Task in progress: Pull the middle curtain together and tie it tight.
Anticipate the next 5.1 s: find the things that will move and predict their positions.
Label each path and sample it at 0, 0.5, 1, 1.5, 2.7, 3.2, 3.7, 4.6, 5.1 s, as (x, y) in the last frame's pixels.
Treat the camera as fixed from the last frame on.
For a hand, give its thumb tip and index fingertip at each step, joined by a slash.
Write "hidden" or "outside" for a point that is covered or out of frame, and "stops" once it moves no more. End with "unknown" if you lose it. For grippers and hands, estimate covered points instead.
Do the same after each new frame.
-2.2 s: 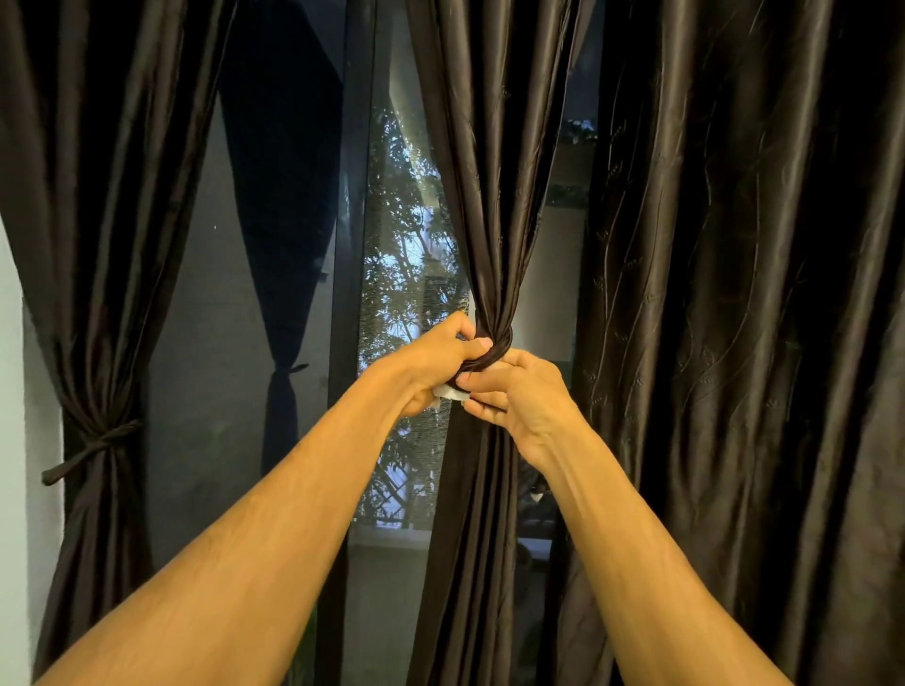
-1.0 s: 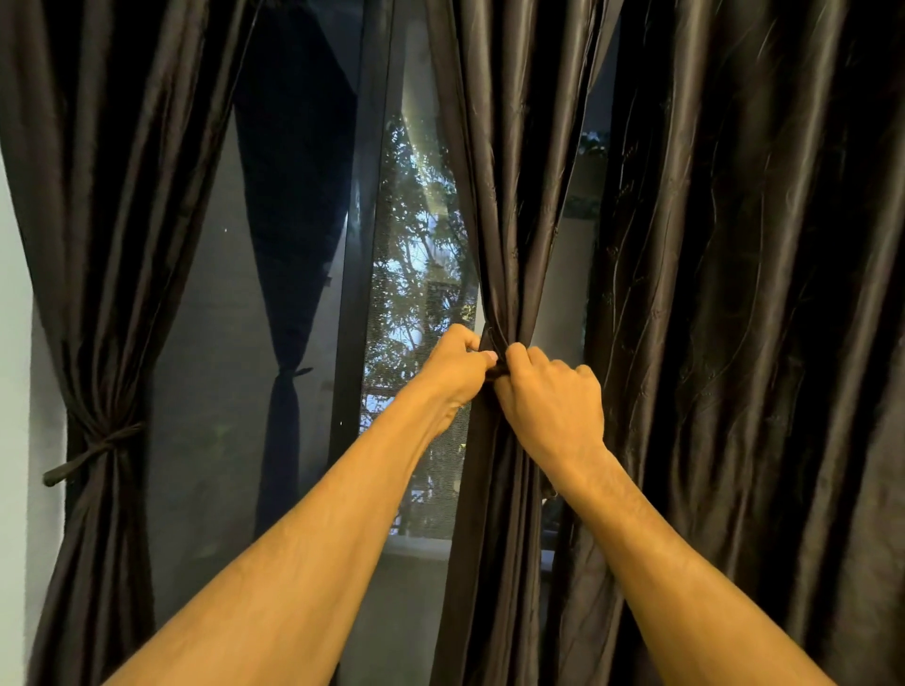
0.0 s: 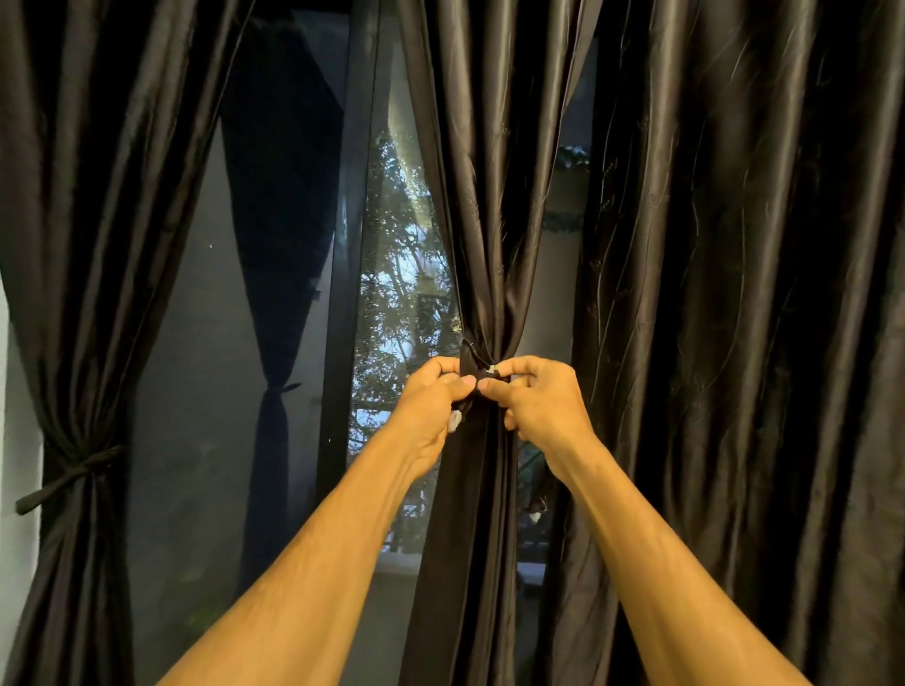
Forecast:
dark brown curtain: (492, 311) (492, 307) (488, 301) (496, 306) (466, 386) stops
dark brown curtain: (690, 332) (690, 332) (690, 332) (690, 332) (690, 332) (690, 332) (690, 332) (903, 440) outside
brown fabric tieback with white tips: (481, 372) (482, 375) (484, 377) (489, 367) (467, 359) stops
left hand: (472, 382)/(477, 376) (471, 383)/(475, 376) (461, 395)/(471, 388) (426, 390)/(446, 389) (522, 515)/(520, 528) (591, 531)/(589, 535) (566, 460)/(549, 461) (605, 452)/(611, 453) (647, 456)/(638, 478)
right hand: (480, 380)/(490, 383) (484, 384)/(485, 364) (512, 368)/(520, 373) (526, 352)/(530, 355) (544, 503)/(540, 510) (648, 534)/(653, 544) (625, 500)/(644, 458) (621, 519)/(636, 442) (609, 505)/(603, 474)

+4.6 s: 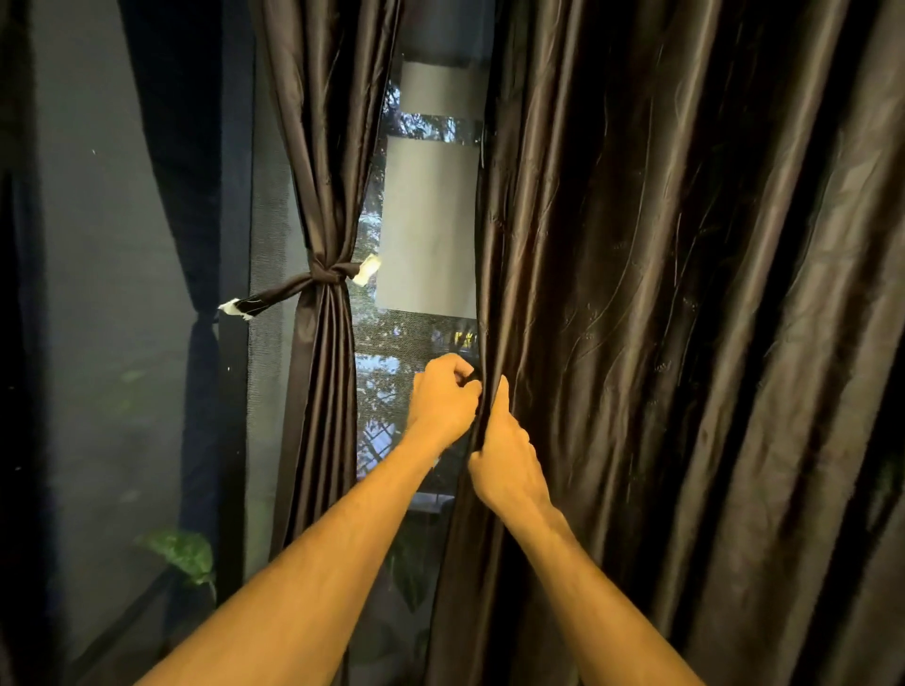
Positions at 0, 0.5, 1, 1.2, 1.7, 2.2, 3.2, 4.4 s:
dark brown curtain: (608, 332) (614, 332) (620, 339) (625, 339) (637, 344) (658, 355) (671, 362) (709, 361)
left hand: (475, 383)/(477, 382) (507, 386)/(488, 407) (495, 376)/(491, 391) (502, 378)/(499, 391) (532, 385)/(533, 398) (605, 387)/(577, 416) (594, 399)/(594, 413) (631, 406)/(640, 424)
right hand: (481, 451)/(509, 373) (472, 436)/(478, 406) (495, 442)/(501, 398) (570, 417)/(624, 394) (568, 456)/(573, 395) (563, 444)/(551, 408) (663, 461)/(650, 434) (729, 469)/(792, 457)

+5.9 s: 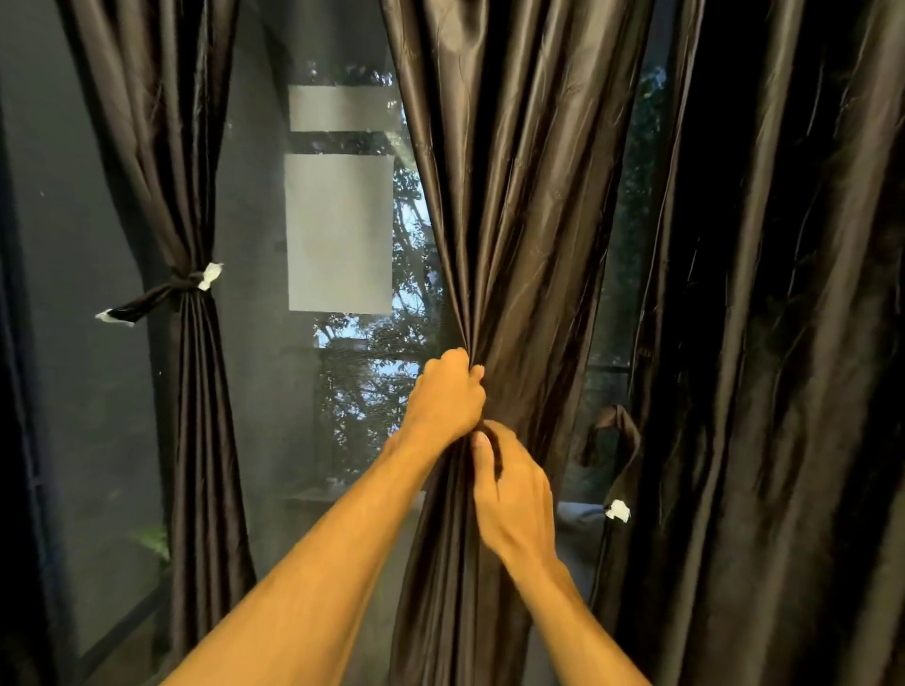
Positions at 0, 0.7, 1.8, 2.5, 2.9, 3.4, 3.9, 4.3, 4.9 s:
dark brown curtain: (506, 325) (487, 317) (470, 315) (483, 324) (491, 331) (489, 330) (482, 323) (484, 321) (485, 333)
brown fabric tieback with white tips: hidden hidden hidden (438, 441) (517, 409) (521, 388) (486, 423) (475, 416) (471, 435)
left hand: (477, 364)/(464, 384) (457, 365)/(450, 379) (488, 366)/(448, 341) (523, 393)/(516, 393) (528, 400)/(523, 399) (535, 381)/(487, 396) (514, 368)/(456, 371) (480, 363)/(485, 401) (481, 414)/(467, 393)
right hand: (486, 436)/(491, 419) (501, 411)/(500, 416) (458, 453)/(470, 424) (489, 450)/(469, 402) (513, 428)/(518, 374) (536, 386)/(546, 409) (491, 413)/(477, 419) (482, 414)/(478, 426) (476, 426)/(468, 423)

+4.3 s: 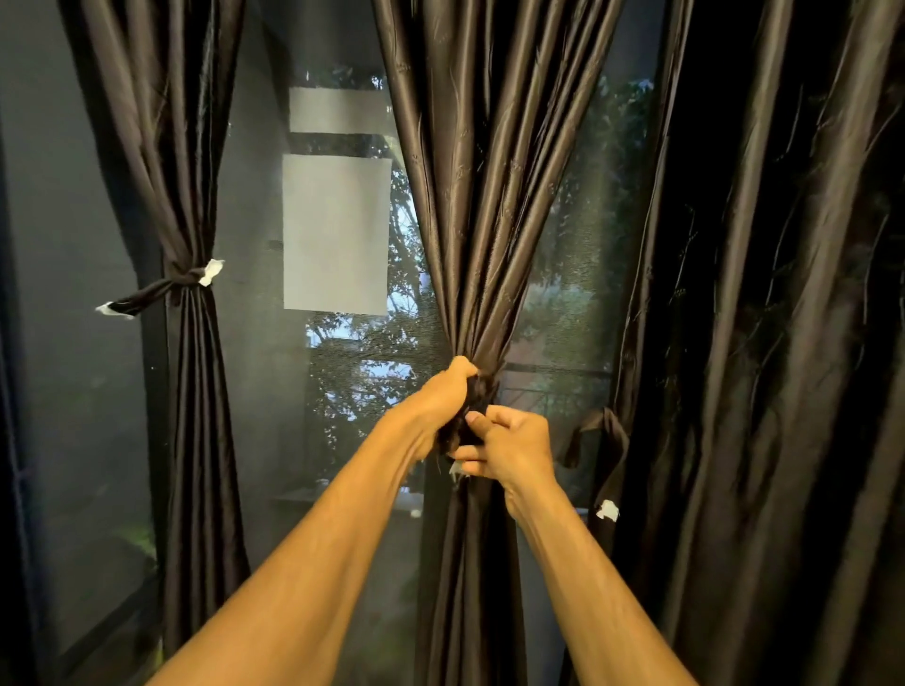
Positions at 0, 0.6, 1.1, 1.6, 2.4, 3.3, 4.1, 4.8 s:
brown fabric tieback with white tips: (467, 417) (463, 436) (462, 435) (473, 429) (472, 426) (477, 415) (470, 410) (467, 409)
left hand: (473, 366)/(478, 403) (473, 416)/(460, 395) (475, 411)/(451, 407) (482, 408)/(463, 413) (486, 404)/(456, 415) (473, 412)/(465, 422) (466, 421)/(464, 421) (455, 422)/(454, 418)
right hand: (473, 416)/(469, 428) (468, 427)/(460, 424) (477, 433)/(463, 420) (490, 422)/(487, 402) (474, 412)/(486, 401) (511, 458)/(507, 432) (481, 411)/(479, 407) (481, 411)/(473, 399)

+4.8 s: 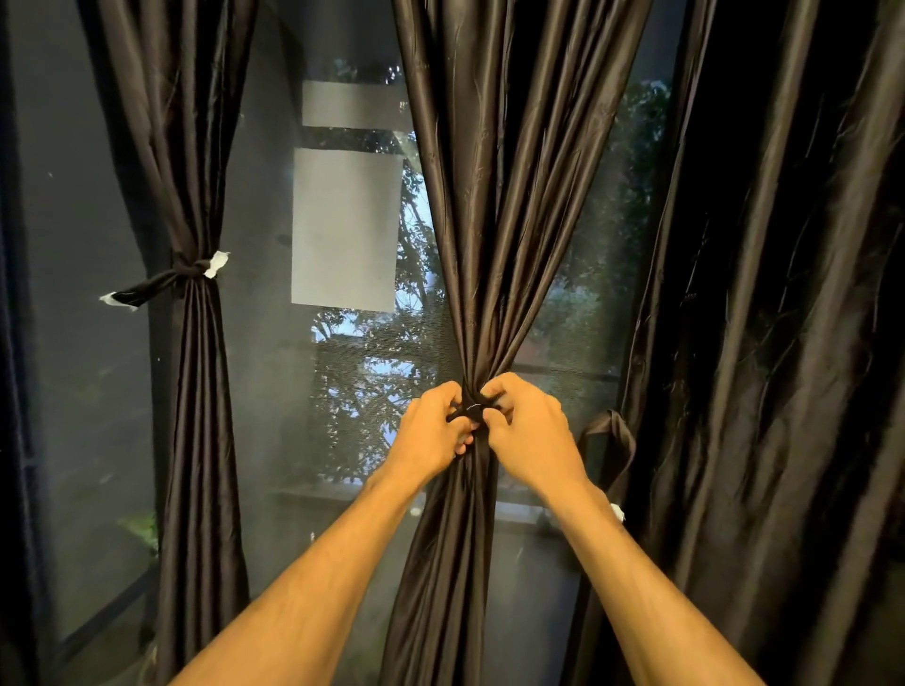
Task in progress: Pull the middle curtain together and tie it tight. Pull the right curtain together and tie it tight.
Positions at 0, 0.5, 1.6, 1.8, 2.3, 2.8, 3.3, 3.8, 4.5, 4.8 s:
dark brown curtain: (772, 347) (772, 347) (772, 347) (772, 347) (772, 347) (818, 382) (819, 390) (840, 374) (829, 379) (849, 385)
left hand: (461, 422)/(460, 417) (460, 430)/(450, 429) (532, 479)/(516, 500) (587, 483)/(567, 497) (642, 443)/(596, 416) (630, 419)/(629, 406) (660, 433)/(663, 441) (682, 429)/(675, 449) (705, 433)/(701, 451) (735, 438)/(732, 454)
right hand: (488, 411)/(480, 399) (511, 390)/(509, 394) (551, 465)/(554, 464) (585, 479)/(588, 484) (697, 464)/(744, 446) (681, 471)/(686, 413) (618, 478)/(638, 431) (661, 492)/(655, 441) (777, 488)/(768, 454) (724, 492)/(718, 450)

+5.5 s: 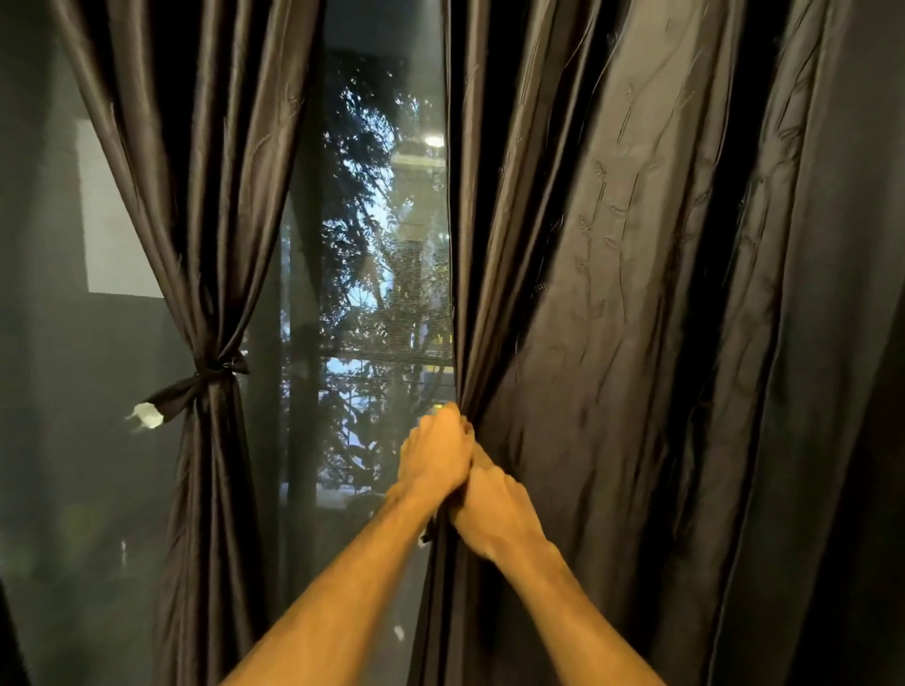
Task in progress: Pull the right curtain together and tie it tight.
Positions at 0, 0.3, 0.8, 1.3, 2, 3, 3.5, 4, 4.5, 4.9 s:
dark brown curtain: (601, 339) (626, 349) (648, 360) (683, 379) (697, 390) (630, 365) (620, 369) (608, 375) (614, 381) (626, 376)
left hand: (461, 419)/(456, 429) (464, 420)/(460, 427) (493, 423)/(490, 428) (544, 431)/(536, 435) (549, 427)/(538, 436) (551, 428)/(545, 430) (573, 418)/(550, 431) (564, 423)/(548, 435) (592, 428)/(537, 433) (601, 449)/(587, 439)
right hand: (450, 484)/(458, 433) (556, 432)/(585, 431) (603, 461)/(605, 454) (526, 471)/(538, 432) (534, 489)/(546, 425) (586, 463)/(586, 457) (532, 494)/(538, 475) (531, 510)/(543, 483) (545, 486)/(557, 464) (568, 487)/(546, 459)

